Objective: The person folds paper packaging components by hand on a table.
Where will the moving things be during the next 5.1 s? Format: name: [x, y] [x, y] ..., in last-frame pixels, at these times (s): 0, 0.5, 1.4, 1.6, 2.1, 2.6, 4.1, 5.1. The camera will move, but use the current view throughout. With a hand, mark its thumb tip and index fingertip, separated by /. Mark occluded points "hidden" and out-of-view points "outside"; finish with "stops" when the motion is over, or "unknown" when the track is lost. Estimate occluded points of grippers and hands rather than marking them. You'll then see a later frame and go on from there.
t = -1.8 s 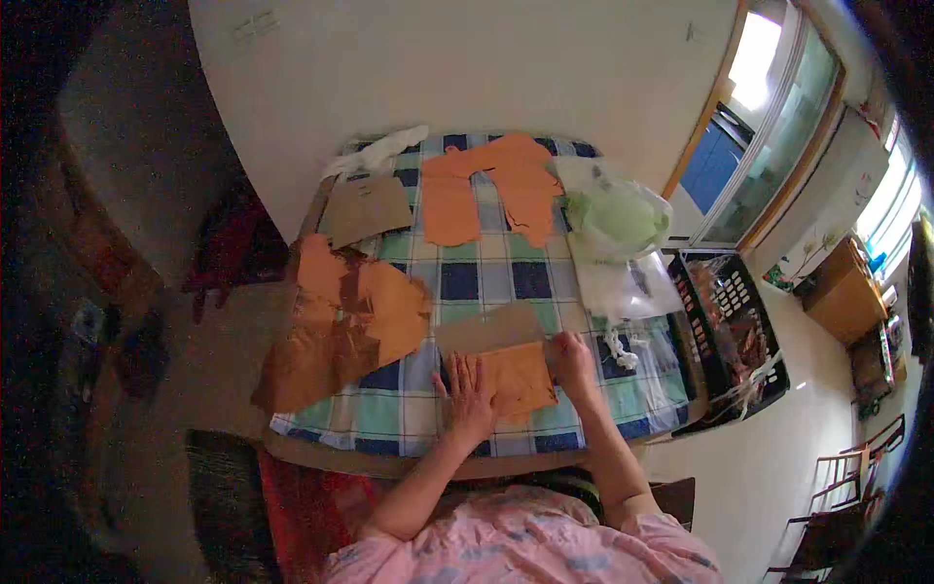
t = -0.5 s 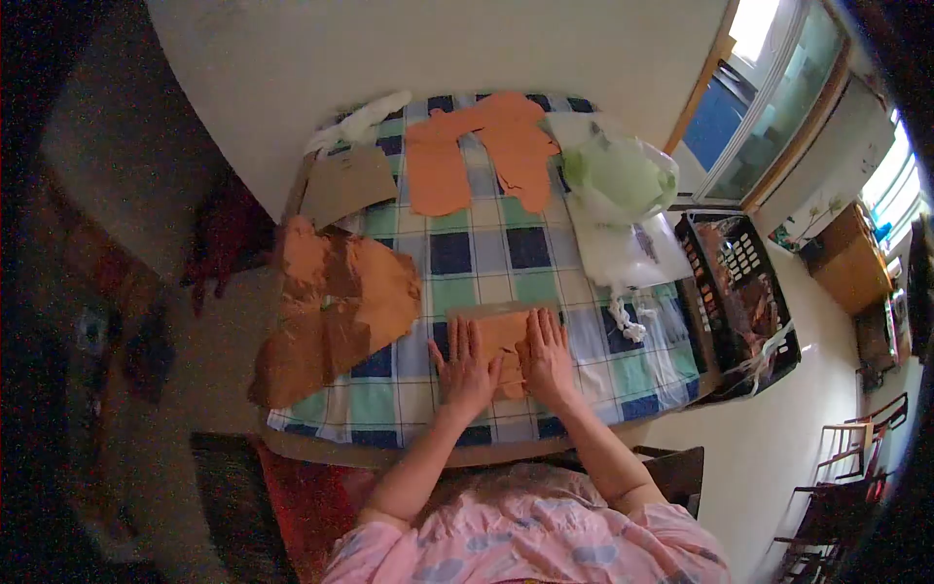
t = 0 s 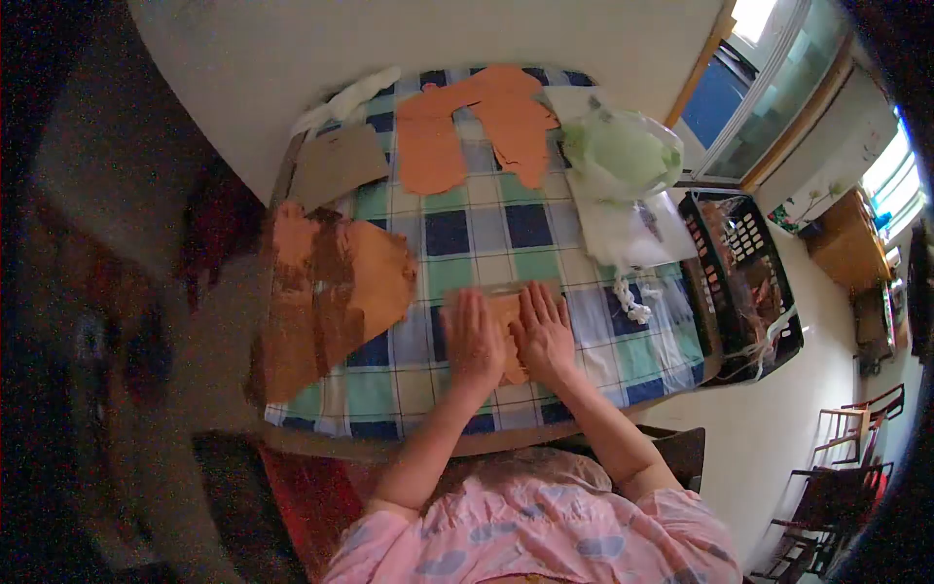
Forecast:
left hand: [498, 326]/[477, 292] [506, 332]/[485, 295] [524, 361]/[512, 310] [528, 368]/[514, 310] [509, 345]/[515, 311] stops
right hand: [517, 323]/[527, 291] [525, 325]/[529, 291] [557, 381]/[544, 358] [570, 393]/[556, 368] [575, 394]/[543, 377] [546, 375]/[528, 349] [529, 357]/[520, 338] [524, 366]/[517, 337]

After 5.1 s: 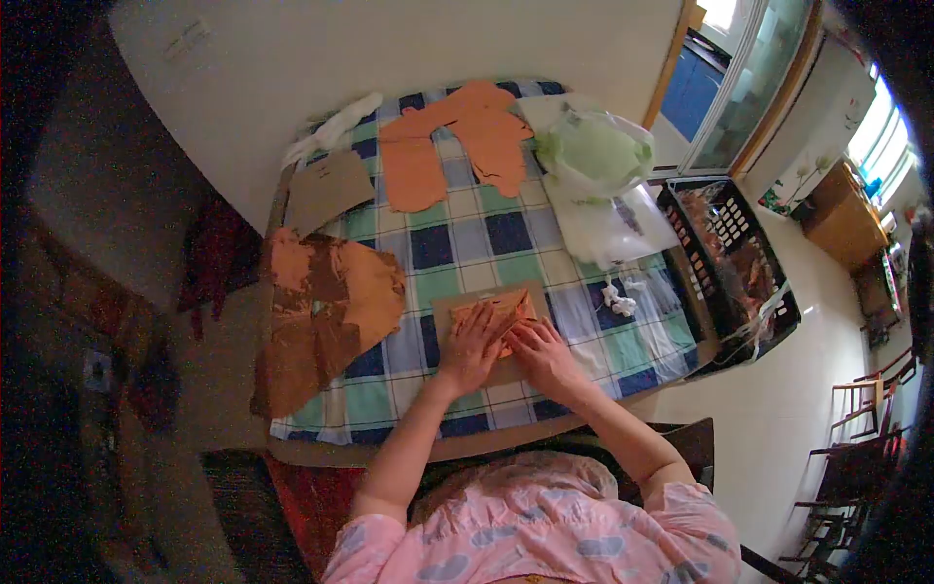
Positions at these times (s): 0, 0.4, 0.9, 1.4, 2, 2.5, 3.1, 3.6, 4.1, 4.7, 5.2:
folded rose-gold foil balloon: [501, 321] [501, 321] [502, 322] [504, 325] [498, 329] [500, 325] [500, 326] [499, 323] [501, 322] [510, 328] [559, 335]
cardboard backing card: [486, 293] [486, 293] [486, 293] [486, 293] [486, 293] [486, 293] [486, 293] [486, 293] [486, 293] [504, 291] [552, 296]
clear plastic bag with printed warning: hidden hidden hidden hidden hidden hidden [615, 216] [532, 216] [485, 244] [476, 242] [479, 260]
left hand: [499, 342]/[507, 312] [496, 345]/[502, 312] [499, 343]/[502, 313] [504, 347]/[507, 319] [507, 353]/[498, 312] [501, 325]/[495, 297] [523, 343]/[513, 306] [527, 344]/[516, 305] [528, 339]/[514, 298] [500, 312]/[495, 279] [477, 290]/[477, 284]
right hand: [518, 366]/[509, 339] [516, 361]/[512, 344] [511, 361]/[504, 344] [523, 380]/[515, 363] [511, 325]/[503, 296] [508, 324]/[506, 296] [608, 231]/[617, 222] [574, 209]/[573, 203] [533, 269]/[539, 264] [542, 307]/[544, 306] [595, 317]/[596, 318]

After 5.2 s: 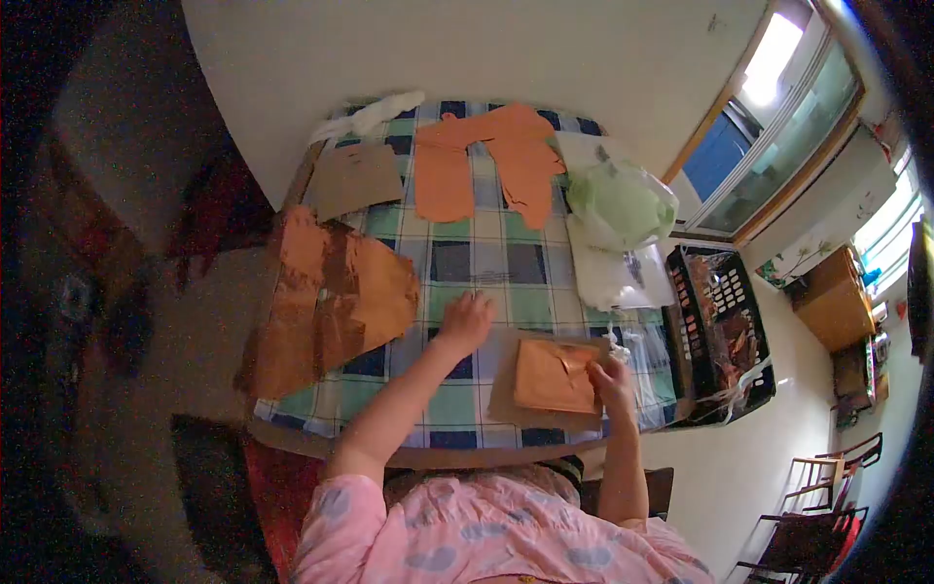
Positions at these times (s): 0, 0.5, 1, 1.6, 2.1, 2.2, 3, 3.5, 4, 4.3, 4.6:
folded rose-gold foil balloon: [556, 375] [512, 370] [513, 362] [502, 365] [485, 336] [487, 338] [490, 312] [489, 333] stops
cardboard backing card: [556, 337] [511, 331] [517, 326] [505, 329] [481, 308] [484, 306] [490, 281] [484, 293] stops
clear plastic bag with printed warning: [493, 288] [492, 297] [494, 298] [486, 310] [485, 309] [487, 308] [491, 310] [487, 329] stops
left hand: [484, 316]/[485, 310] [496, 328]/[502, 311] [498, 339]/[508, 320] [493, 329]/[499, 311] [476, 327]/[485, 315] [470, 320]/[491, 310] [503, 350]/[514, 354] [518, 442]/[517, 438] [658, 511]/[677, 489] [660, 507]/[679, 481] [643, 506]/[664, 479]
right hand: [590, 363]/[591, 364] [536, 340]/[553, 322] [531, 347]/[556, 311] [529, 397]/[506, 375] [524, 375]/[502, 347] [526, 375]/[503, 347] [508, 358]/[507, 341] [590, 361]/[592, 356] [647, 364]/[652, 365] stops

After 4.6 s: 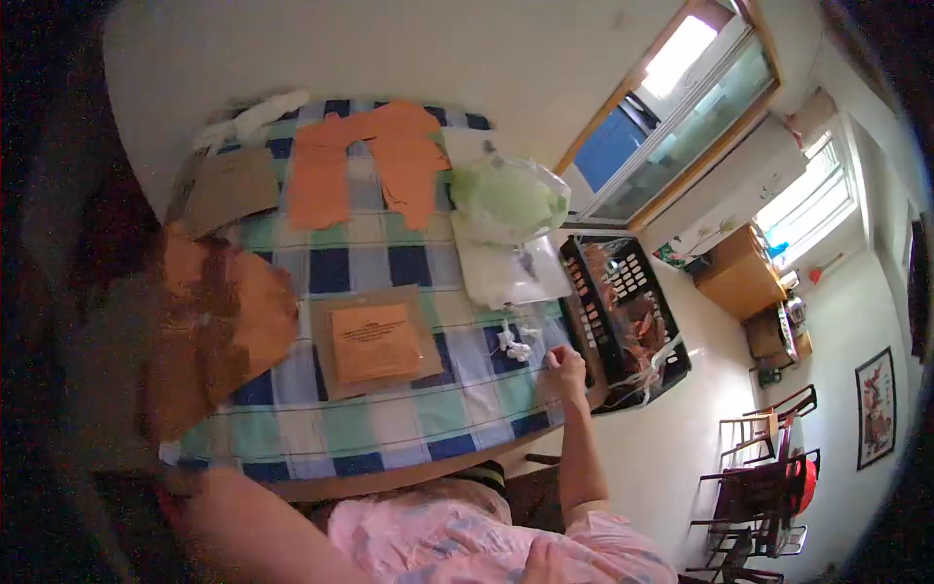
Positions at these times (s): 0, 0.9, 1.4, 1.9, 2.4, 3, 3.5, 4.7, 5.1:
folded rose-gold foil balloon: [375, 343] [372, 338] [367, 334] [374, 341] [382, 350] [388, 352] [396, 350] stops
cardboard backing card: [366, 299] [361, 299] [355, 297] [359, 300] [372, 308] [375, 309] [384, 306] stops
clear plastic bag with printed warning: [374, 339] [370, 335] [366, 332] [371, 337] [379, 346] [384, 348] [391, 344] stops
left hand: [575, 505]/[590, 475] [387, 386]/[383, 352] [376, 380]/[376, 358] [380, 382]/[379, 362] [440, 399]/[440, 387] [440, 409]/[431, 409] [139, 345]/[134, 339] [358, 398]/[353, 395] [348, 393]/[344, 383]
right hand: [546, 353]/[552, 353] [434, 368]/[441, 365] [388, 405]/[379, 379] [429, 387]/[426, 373] [446, 373]/[448, 378] [453, 376]/[456, 381] [458, 376]/[461, 381] [450, 378]/[453, 374] [454, 371]/[456, 363]

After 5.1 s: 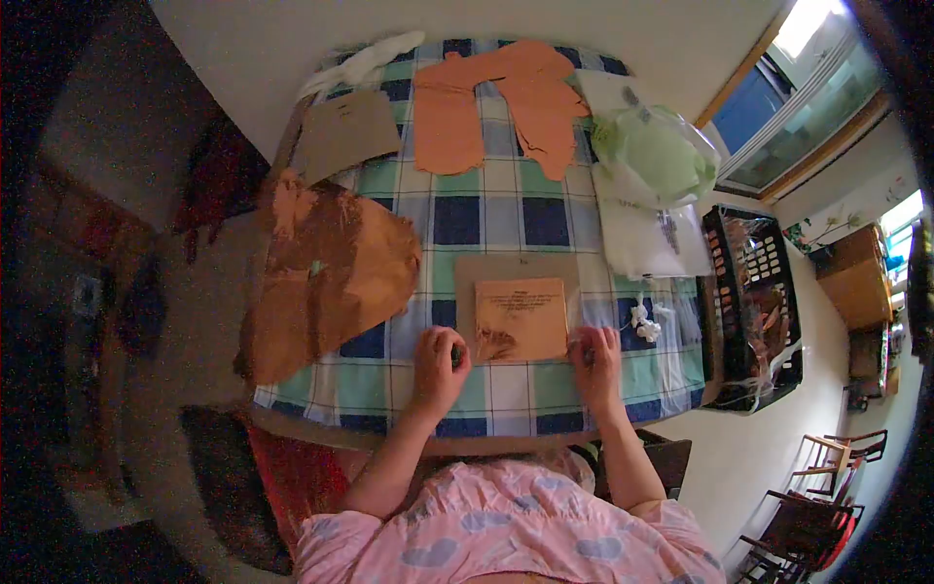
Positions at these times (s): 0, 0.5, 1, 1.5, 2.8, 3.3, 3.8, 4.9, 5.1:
folded rose-gold foil balloon: [521, 318] [525, 319] [518, 315] [520, 336] [305, 429] [227, 571] [241, 578] hidden hidden
cardboard backing card: [517, 269] [518, 273] [518, 273] [522, 284] [288, 408] [218, 571] [229, 581] hidden hidden
clear plastic bag with printed warning: [518, 310] [522, 310] [516, 306] [518, 322] [305, 417] [225, 570] [237, 578] hidden hidden
left hand: [463, 353]/[459, 345] [444, 345]/[442, 337] [489, 257]/[477, 238] [510, 274]/[508, 268] [257, 434]/[255, 416] [194, 576]/[195, 573] [217, 582]/[218, 574] [362, 329]/[361, 311] [390, 302]/[387, 284]
right hand: [578, 344]/[582, 336] [591, 333]/[597, 326] [580, 342]/[587, 333] [586, 332]/[589, 334] [467, 404]/[459, 368] [431, 550]/[398, 547] [435, 574]/[402, 566] [322, 453]/[286, 417] [326, 539]/[280, 506]

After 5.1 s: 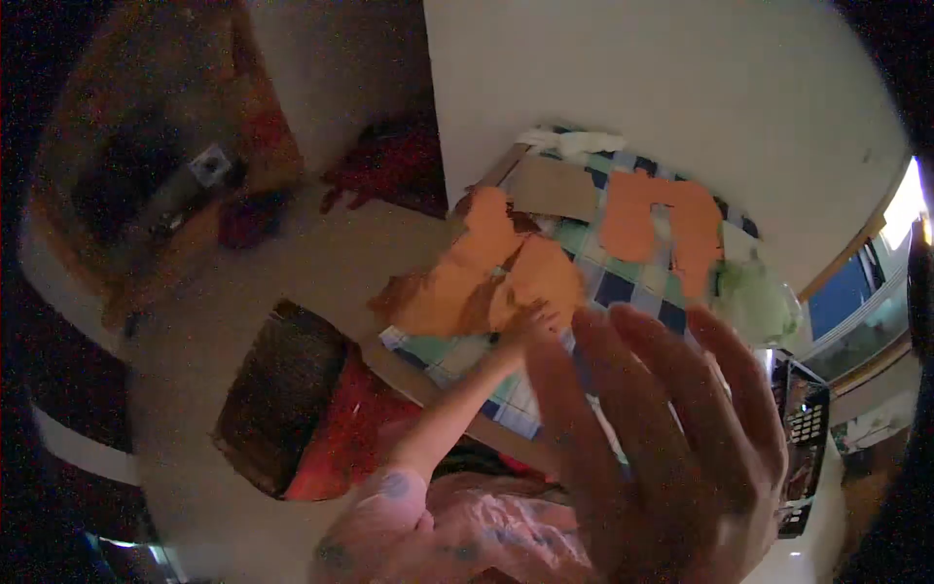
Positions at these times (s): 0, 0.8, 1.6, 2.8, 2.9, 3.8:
rose-gold foil letter A balloon: [525, 285] [543, 288] [540, 290] [563, 347] [567, 344] [644, 334]
left hand: [555, 335]/[558, 320] [562, 337]/[565, 323] [543, 335]/[544, 322] [585, 443]/[598, 438] [583, 446]/[595, 441] [587, 420]/[602, 414]
right hand: [552, 459]/[555, 401] [465, 541]/[423, 523] [463, 544]/[425, 520] [610, 316]/[613, 299] [602, 321]/[610, 310] [705, 358]/[710, 367]

